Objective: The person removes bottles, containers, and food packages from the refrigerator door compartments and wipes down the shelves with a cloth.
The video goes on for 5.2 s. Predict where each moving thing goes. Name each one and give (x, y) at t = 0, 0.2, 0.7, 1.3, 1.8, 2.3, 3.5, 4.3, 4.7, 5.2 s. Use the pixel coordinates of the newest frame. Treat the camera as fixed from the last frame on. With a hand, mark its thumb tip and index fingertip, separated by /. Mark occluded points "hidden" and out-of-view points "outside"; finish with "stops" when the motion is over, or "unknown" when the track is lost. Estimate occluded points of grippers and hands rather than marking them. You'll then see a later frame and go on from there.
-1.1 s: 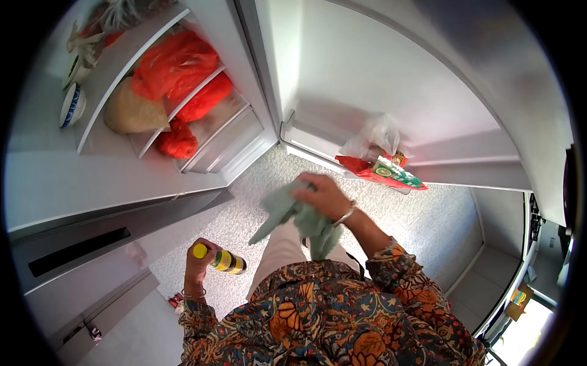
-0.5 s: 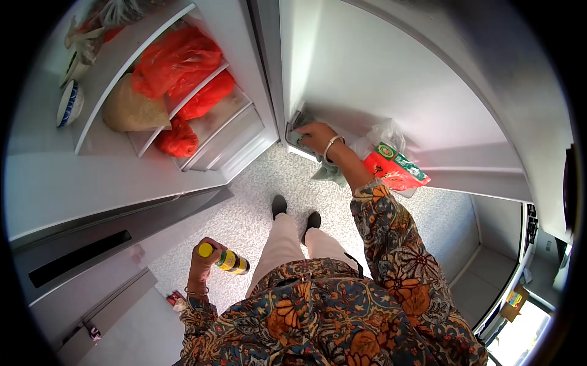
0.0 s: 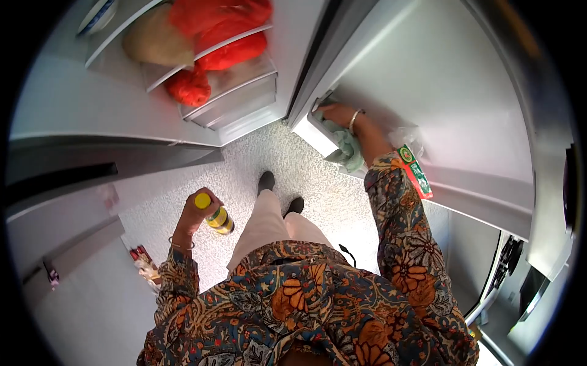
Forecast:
green cleaning cloth: (343, 142) (333, 133) (263, 218) (318, 233) (329, 238) (363, 252) (424, 210) (372, 241) (340, 257) (273, 241)
dark sauce bottle with yellow cap: (216, 216) (216, 207) (230, 201) (313, 257) (337, 253) (394, 141) (350, 110) (350, 110) hidden hidden
silver refrigerator door: (436, 101) (436, 101) (436, 101) (436, 101) (436, 101) (436, 101) (475, 79) (527, 51) outside outside
left hand: (219, 205)/(216, 203) (215, 196)/(213, 194) (235, 181)/(232, 178) (287, 246)/(287, 229) (323, 245)/(326, 236) (408, 124)/(408, 119) (351, 111)/(327, 74) (273, 237)/(269, 230) (283, 268)/(276, 261) (242, 230)/(216, 212)
right hand: (323, 117)/(311, 112) (322, 109)/(310, 103) (265, 213)/(260, 188) (297, 218)/(288, 215) (320, 216)/(304, 213) (379, 237)/(362, 237) (431, 195)/(431, 183) (385, 242)/(386, 220) (333, 251)/(324, 245) (249, 230)/(252, 213)

